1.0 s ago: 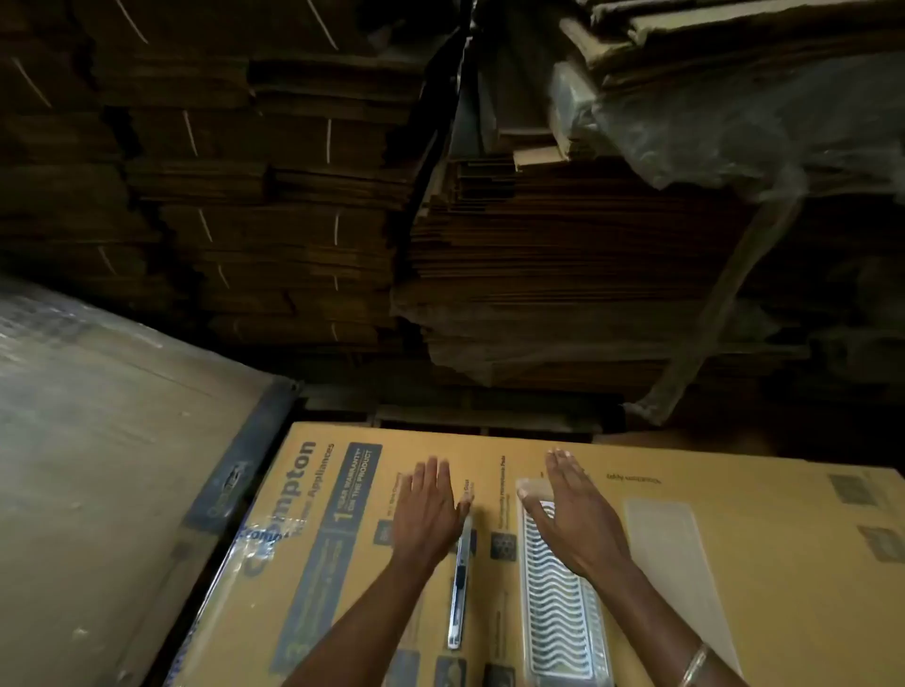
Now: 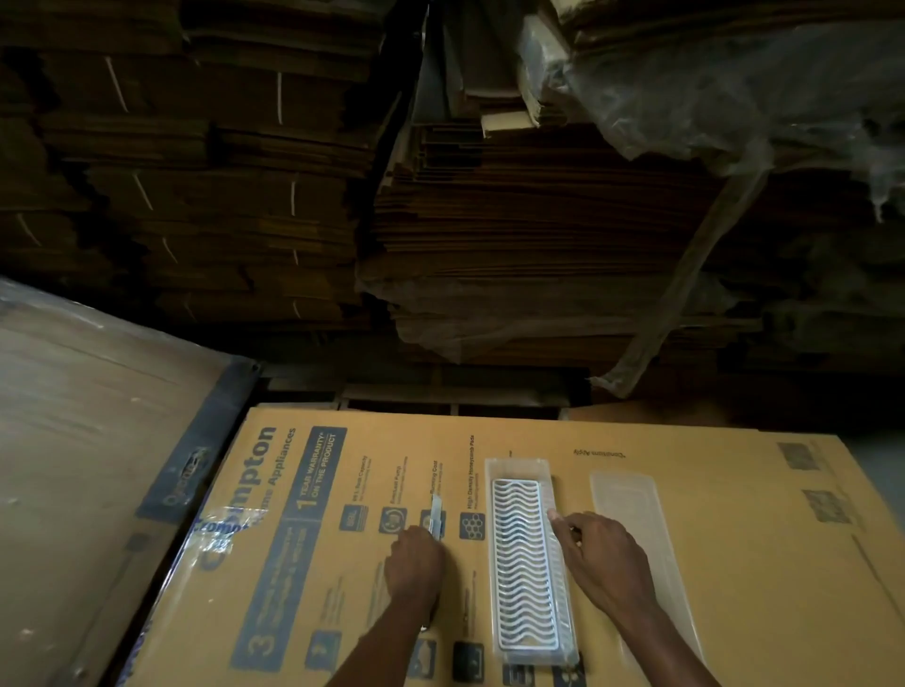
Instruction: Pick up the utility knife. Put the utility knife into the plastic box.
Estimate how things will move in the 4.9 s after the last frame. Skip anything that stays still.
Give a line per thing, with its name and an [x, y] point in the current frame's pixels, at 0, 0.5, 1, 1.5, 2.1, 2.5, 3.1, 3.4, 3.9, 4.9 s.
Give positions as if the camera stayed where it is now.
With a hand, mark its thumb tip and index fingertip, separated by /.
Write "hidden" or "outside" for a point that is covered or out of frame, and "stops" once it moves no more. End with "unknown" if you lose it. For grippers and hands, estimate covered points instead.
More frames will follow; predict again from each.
silver and black utility knife: [431, 561] [436, 545] [449, 508] [458, 508] [465, 514] [465, 529] [488, 535] [529, 542] [528, 547] [530, 551]
left hand: [425, 541]/[424, 542] [435, 528]/[436, 539] [443, 483]/[464, 475] [458, 489]/[470, 484] [478, 516]/[482, 479] [478, 530]/[489, 476] [492, 507]/[491, 507] [535, 532]/[525, 519] [514, 521]/[518, 522] [512, 514]/[516, 515]
right hand: [552, 512]/[557, 538] [564, 518]/[581, 560] [562, 519]/[575, 559] [564, 516]/[581, 558] [568, 515]/[587, 562] [567, 519]/[583, 562] [575, 520]/[585, 559] [599, 546]/[603, 561] [625, 569]/[631, 583] [606, 582]/[640, 548]

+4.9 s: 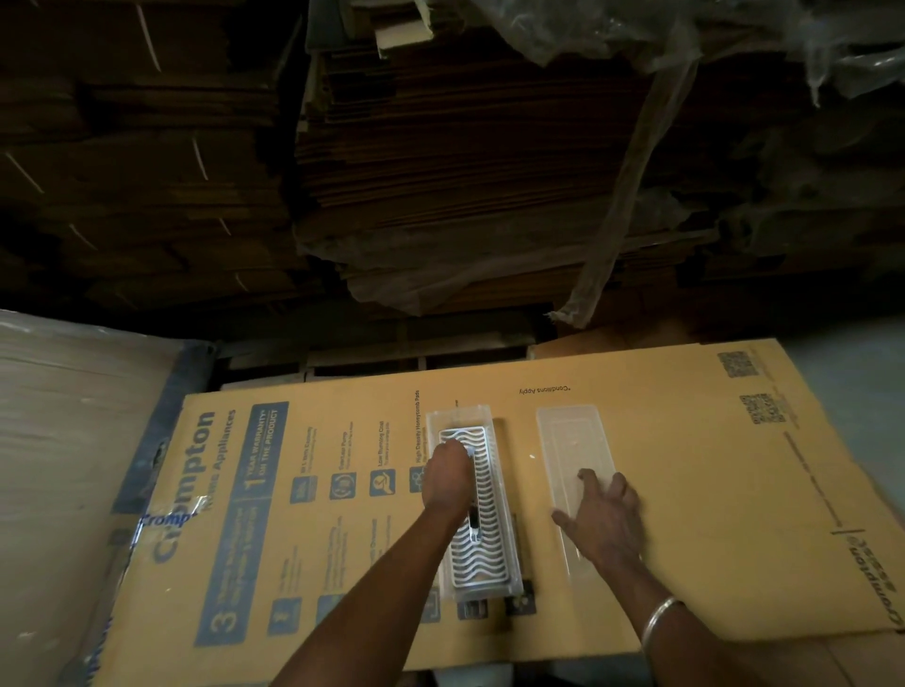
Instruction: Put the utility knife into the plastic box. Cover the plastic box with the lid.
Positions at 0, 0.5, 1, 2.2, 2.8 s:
translucent plastic lid: [584, 486] [555, 471] [465, 508] [471, 501] [474, 506]
left hand: [454, 464]/[459, 463] [439, 480]/[426, 467] [423, 510]/[431, 524] [441, 523]/[433, 415] [449, 442]/[422, 399]
right hand: [551, 512]/[583, 476] [518, 483]/[563, 434] [426, 522]/[473, 455] [477, 492]/[480, 401] [455, 466]/[478, 397]

